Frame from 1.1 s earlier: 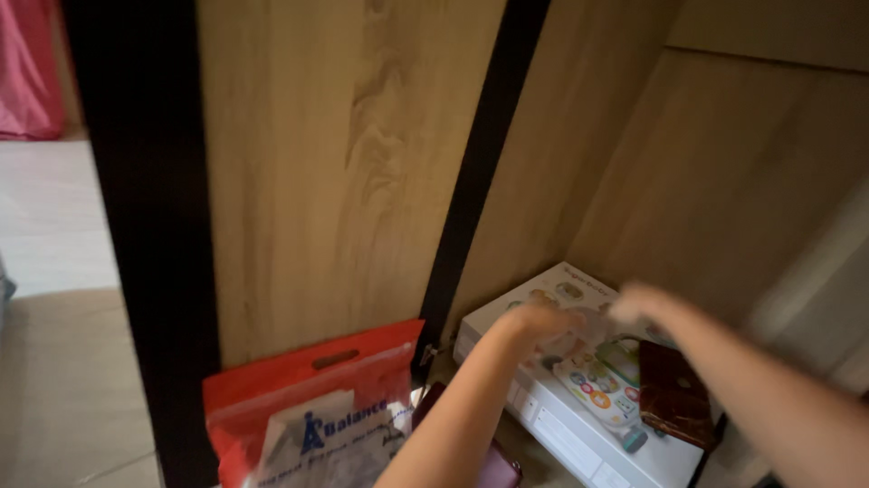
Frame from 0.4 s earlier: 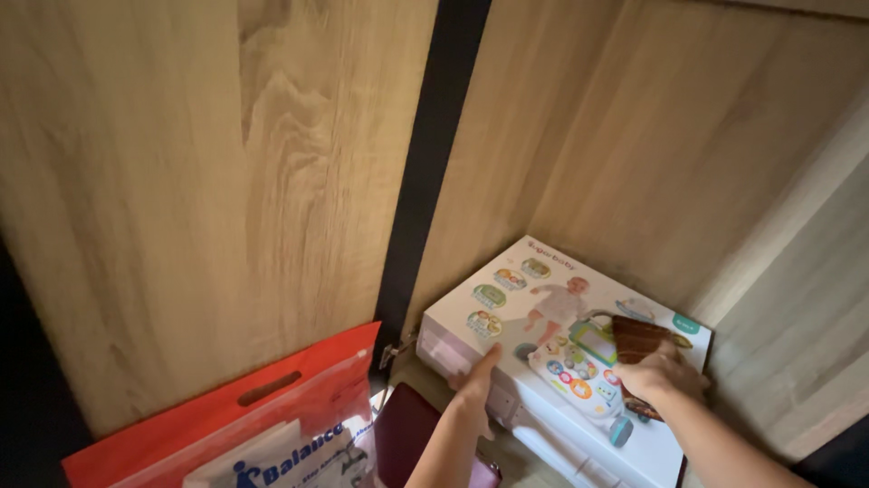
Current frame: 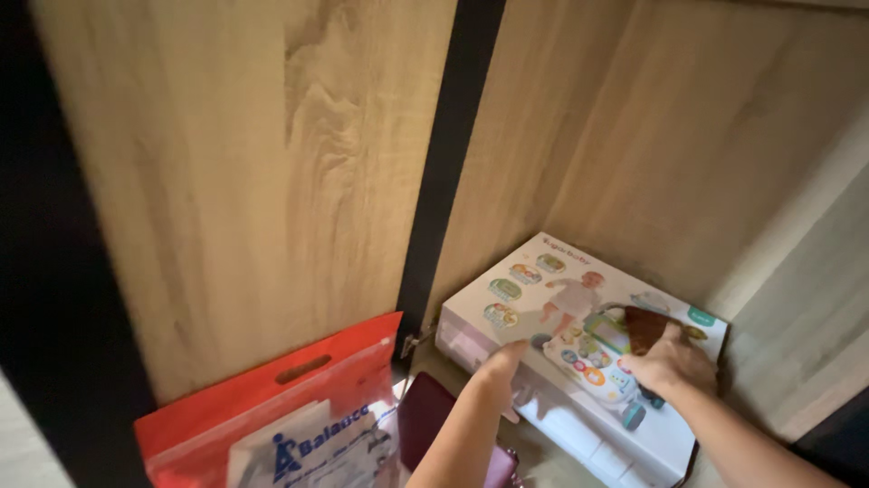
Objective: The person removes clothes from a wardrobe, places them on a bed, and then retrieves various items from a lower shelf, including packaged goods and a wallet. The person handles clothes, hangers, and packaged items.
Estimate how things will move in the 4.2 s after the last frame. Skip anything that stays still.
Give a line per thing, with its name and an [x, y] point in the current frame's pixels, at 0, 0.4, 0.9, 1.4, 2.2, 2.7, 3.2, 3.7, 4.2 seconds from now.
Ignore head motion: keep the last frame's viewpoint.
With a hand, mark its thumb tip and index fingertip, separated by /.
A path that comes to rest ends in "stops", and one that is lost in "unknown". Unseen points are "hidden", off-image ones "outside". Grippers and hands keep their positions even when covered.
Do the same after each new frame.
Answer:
brown leather wallet: [657, 339] [480, 396] outside outside outside stops
white baby walker box: [581, 346] [581, 346] [581, 346] [581, 346] [589, 331] [602, 313] [615, 289] [622, 299] [627, 309]
blue-bordered laminated certificate: hidden hidden hidden hidden hidden hidden [563, 325] [598, 355] [597, 364]
left hand: [525, 334]/[520, 356] [449, 330]/[460, 353] [406, 440]/[402, 450] [437, 471]/[437, 483] [480, 328]/[479, 351] [478, 292]/[475, 314] [524, 258]/[515, 273] [542, 256]/[540, 270] [541, 250]/[538, 268]
right hand: [618, 357]/[673, 326] [482, 380]/[508, 312] [405, 458]/[405, 471] outside [587, 337]/[543, 366] [575, 341]/[569, 345] [606, 363]/[584, 337] [569, 398]/[564, 377] [572, 395]/[573, 378]

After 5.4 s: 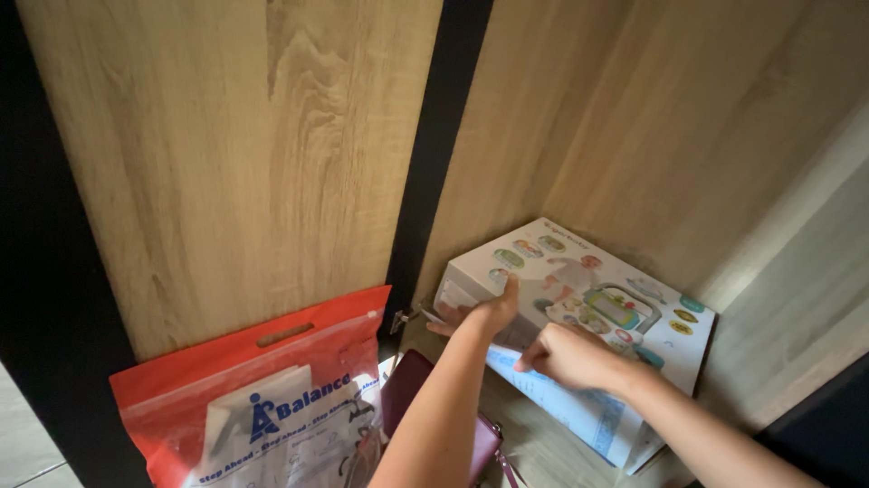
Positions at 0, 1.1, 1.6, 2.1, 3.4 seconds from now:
white baby walker box: [591, 312] outside stops
blue-bordered laminated certificate: [557, 393] [575, 338] [585, 328] [568, 342] [575, 298]
left hand: [517, 272]/[479, 291] [430, 261]/[428, 280] [456, 313]/[464, 321] [456, 341]/[463, 338] [459, 305]/[466, 301]
right hand: [535, 368]/[520, 366] [638, 262]/[622, 267] [657, 251]/[651, 237] [633, 273]/[629, 253] [532, 383]/[505, 350]

